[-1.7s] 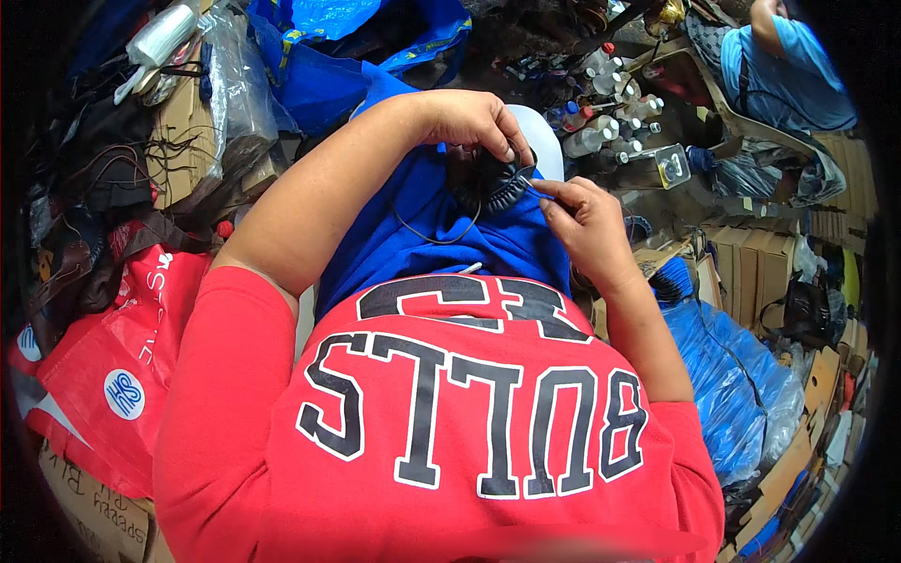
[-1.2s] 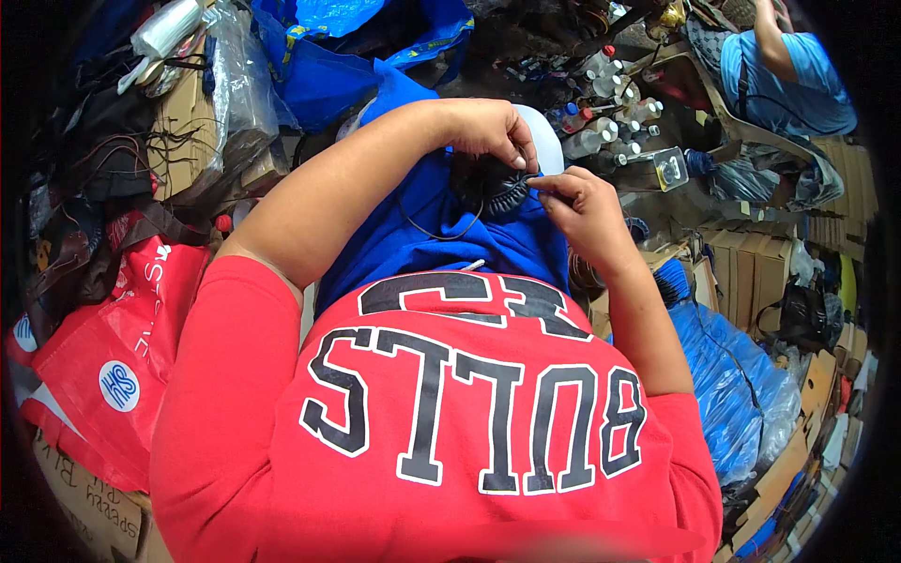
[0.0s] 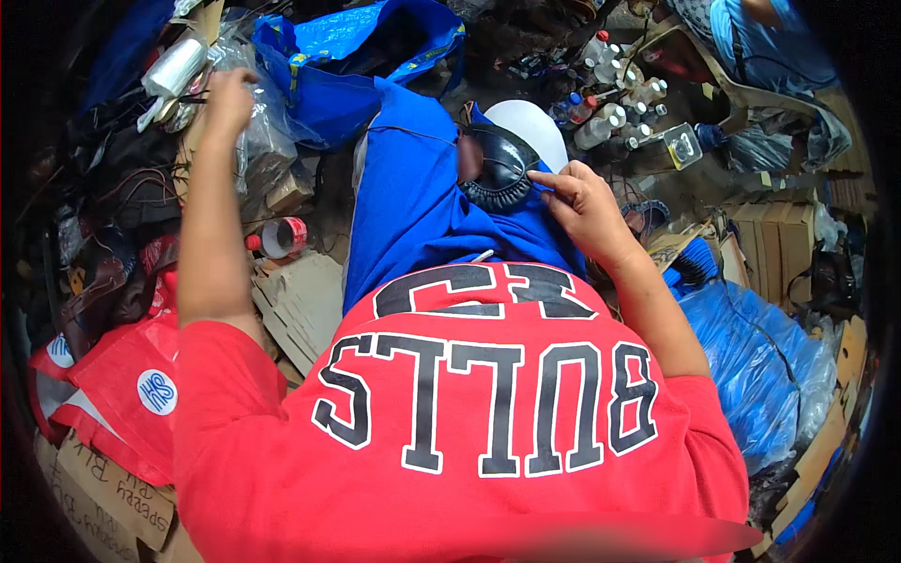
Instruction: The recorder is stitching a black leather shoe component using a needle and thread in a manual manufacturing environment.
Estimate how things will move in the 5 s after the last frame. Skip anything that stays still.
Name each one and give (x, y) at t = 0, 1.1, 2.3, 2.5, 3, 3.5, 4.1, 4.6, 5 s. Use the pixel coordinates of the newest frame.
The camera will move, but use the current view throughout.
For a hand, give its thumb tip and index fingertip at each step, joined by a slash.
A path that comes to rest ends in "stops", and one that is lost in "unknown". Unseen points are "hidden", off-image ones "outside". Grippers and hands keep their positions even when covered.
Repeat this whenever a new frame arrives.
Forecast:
black leather shoe upper: (496, 167) (500, 169) (505, 176) (506, 175) (504, 171) (504, 173) (499, 166) (497, 181) (492, 147)
sewing needle: (518, 170) (522, 173) (528, 172) (525, 173) (541, 170) (557, 160) (598, 185) (580, 187) (565, 189)
black thread: (401, 131) (388, 129) (399, 146) (399, 142) (401, 132) (411, 124) (418, 147) (432, 180) (398, 111)
left hand: (250, 87)/(262, 75) (481, 170)/(500, 160) (510, 173)/(512, 161) (517, 173)/(516, 163) (497, 164)/(502, 160) (502, 167)/(501, 159) (328, 144)/(329, 143) (383, 156)/(397, 168) unknown
right hand: (547, 198)/(535, 181) (552, 188)/(533, 174) (536, 185)/(529, 170) (532, 182)/(533, 174) (558, 200)/(561, 195) (578, 165)/(579, 159) (604, 189)/(603, 188) (570, 165)/(552, 174) (767, 269)/(769, 264)

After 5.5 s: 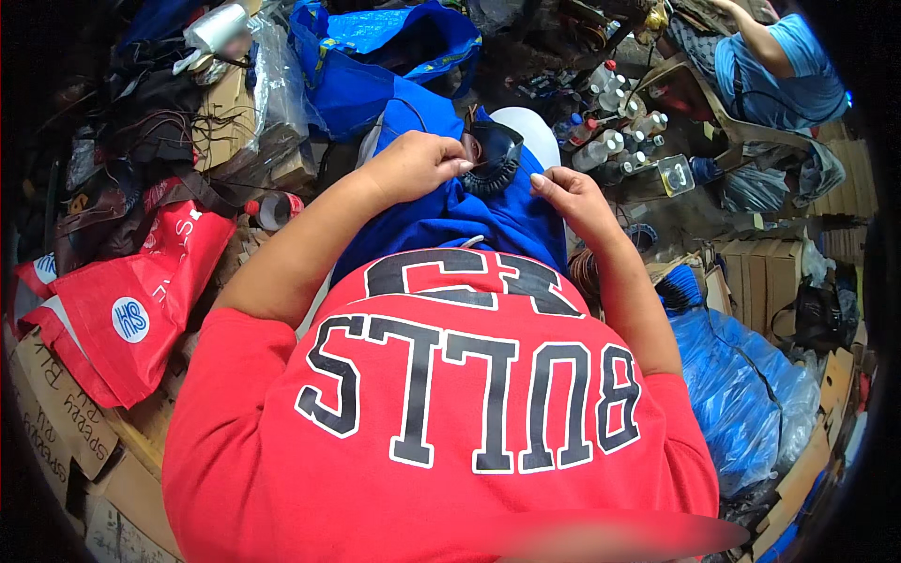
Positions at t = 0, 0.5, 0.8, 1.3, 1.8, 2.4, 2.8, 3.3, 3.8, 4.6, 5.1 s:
sewing needle: (532, 189) (552, 149) (523, 164) (516, 167) (514, 170) (518, 169) (521, 168) (525, 167) stops
black thread: (408, 110) (548, 179) hidden hidden hidden hidden (555, 186) (547, 166) (530, 128) (535, 128) (540, 132)
left hand: (462, 163)/(463, 157) (479, 135)/(496, 116) (509, 160)/(510, 150) (505, 163)/(516, 161) (501, 153)/(513, 142) (413, 45)/(413, 79) (347, 55)/(356, 72) (521, 159)/(514, 146) (516, 152)/(512, 148) (510, 152)/(522, 154) (512, 162)/(526, 162)
right hand: (535, 184)/(535, 187) (565, 169)/(555, 153) (543, 168)/(536, 160) (532, 183)/(526, 171) (523, 174)/(520, 171) (668, 237)/(663, 237) (670, 262)/(660, 264) (526, 176)/(541, 184) (577, 176)/(577, 177) (540, 181)/(533, 171) (544, 175)/(536, 169)

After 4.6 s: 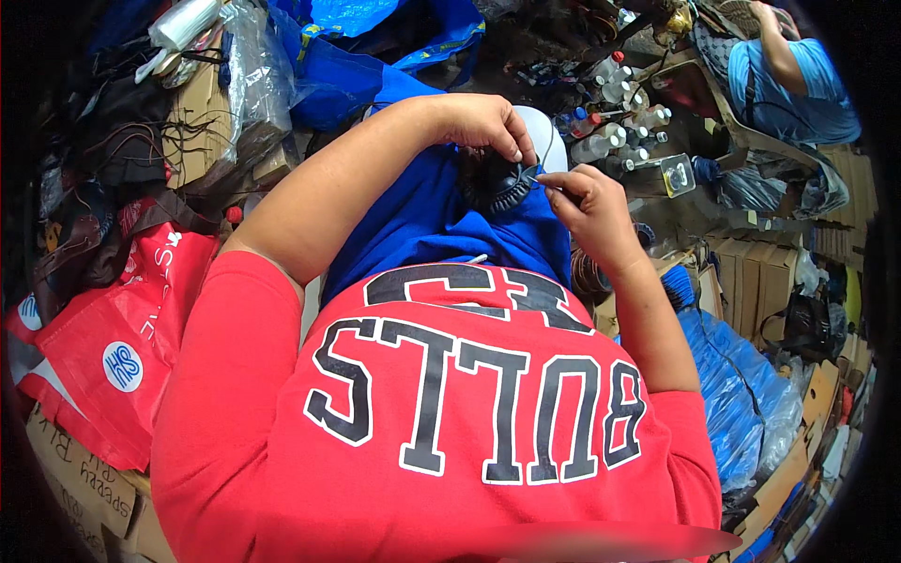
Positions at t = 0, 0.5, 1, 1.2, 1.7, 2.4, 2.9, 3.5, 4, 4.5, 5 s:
black thread: (549, 138) (553, 140) (392, 107) (404, 112) (397, 111) (405, 112) (407, 115) (412, 108) (405, 112) (435, 105) (534, 163)
left hand: (519, 163)/(531, 163) (521, 172)/(534, 171) (473, 138)/(504, 135) (477, 173)/(498, 168) (482, 174)/(502, 169) (501, 178)/(515, 170) (512, 183)/(515, 168) (500, 169)/(502, 164) (502, 175)/(502, 168) (371, 110)/(368, 114) (417, 176)/(414, 174)
right hand: (551, 198)/(544, 185) (553, 187)/(545, 180) (549, 206)/(542, 188) (546, 218)/(536, 192) (553, 198)/(536, 185) (547, 200)/(533, 182) (534, 187)/(531, 178) (576, 210)/(576, 208) (554, 185)/(556, 180) (647, 164)/(638, 164) (654, 192)/(640, 212)

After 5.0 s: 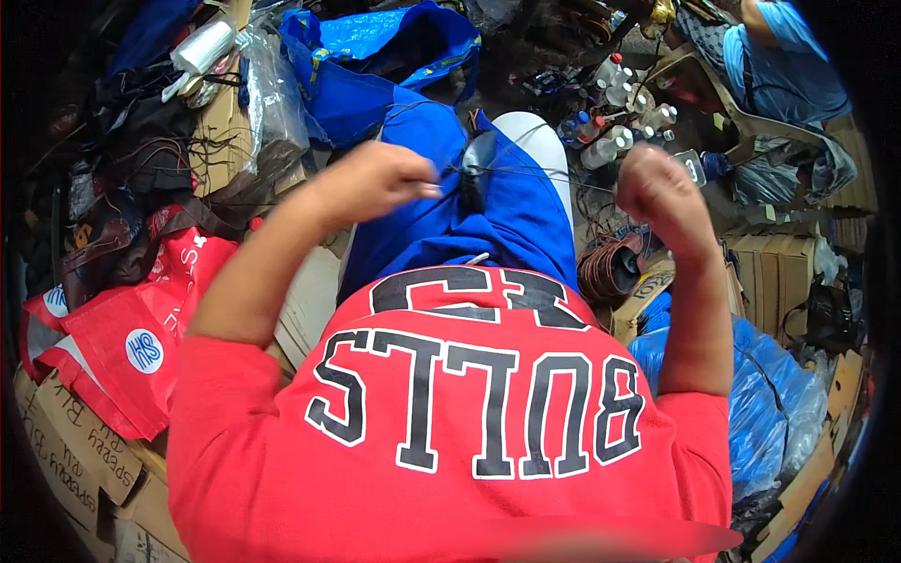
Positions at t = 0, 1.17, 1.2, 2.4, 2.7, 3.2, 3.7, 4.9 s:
black leather shoe upper: (479, 169) (489, 169) (489, 169) (494, 183) (495, 185) (495, 192) (493, 175) (492, 170)
black thread: (521, 158) (551, 176) (552, 177) (415, 110) (416, 109) (417, 108) hidden hidden
left hand: (417, 179)/(415, 178) (431, 132)/(437, 122) (443, 134)/(452, 117) (517, 175)/(523, 172) (511, 179)/(523, 174) (497, 185)/(520, 182) (478, 159)/(482, 147) (455, 199)/(471, 177)
right hand: (639, 173)/(629, 195) (574, 177)/(568, 172) (578, 174)/(569, 163) (539, 188)/(535, 180) (539, 196)/(531, 185) (543, 184)/(527, 184) (543, 173)/(536, 164) (524, 159)/(527, 140)

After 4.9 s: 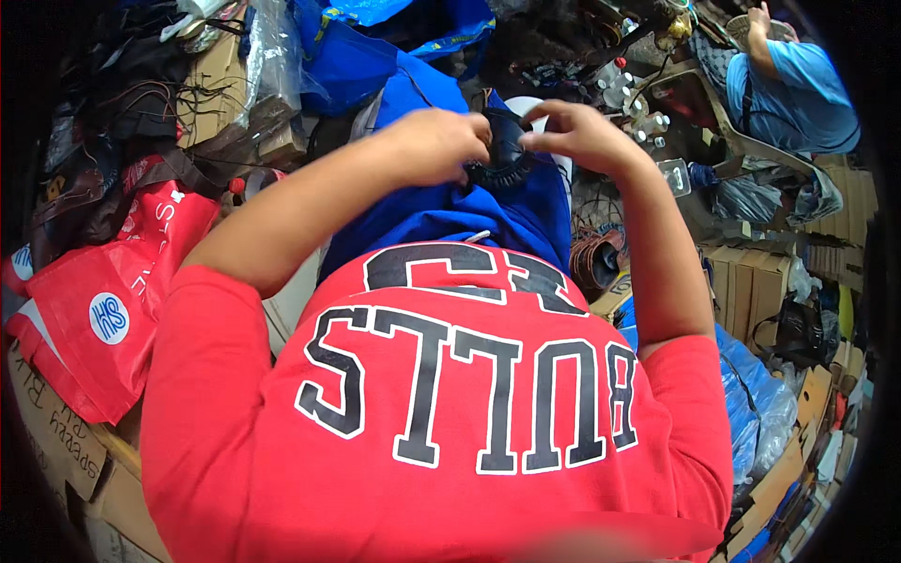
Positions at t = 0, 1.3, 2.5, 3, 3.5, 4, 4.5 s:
left hand: (455, 174)/(475, 155) (339, 55)/(341, 40) (526, 155)/(537, 155) (527, 158)/(541, 158) (524, 161)/(541, 160) stops
right hand: (533, 142)/(535, 125) (537, 163)/(548, 166) (569, 183)/(561, 173) (564, 179)/(552, 168) (561, 184)/(551, 169) (560, 184)/(549, 170) (553, 183)/(544, 172)

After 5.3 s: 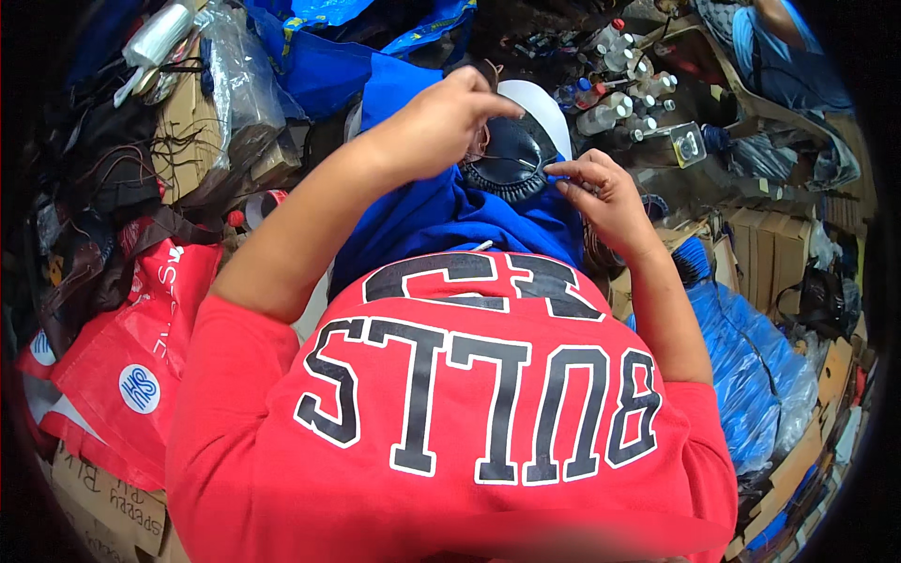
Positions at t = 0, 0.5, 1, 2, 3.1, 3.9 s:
sewing needle: (532, 166) (534, 169) (535, 170) (537, 169) (568, 172) hidden
black thread: (387, 122) (381, 131) (383, 130) (390, 137) (397, 140) (413, 146)
left hand: (482, 131)/(509, 128) (494, 161)/(515, 155) (494, 164)/(513, 158) (515, 173)/(524, 163) (512, 172)/(513, 166) (340, 85)/(348, 93)
right hand: (558, 192)/(551, 174) (566, 188)/(547, 173) (566, 183)/(547, 172) (549, 179)/(547, 168) (601, 160)/(599, 153) (668, 146)/(658, 141)

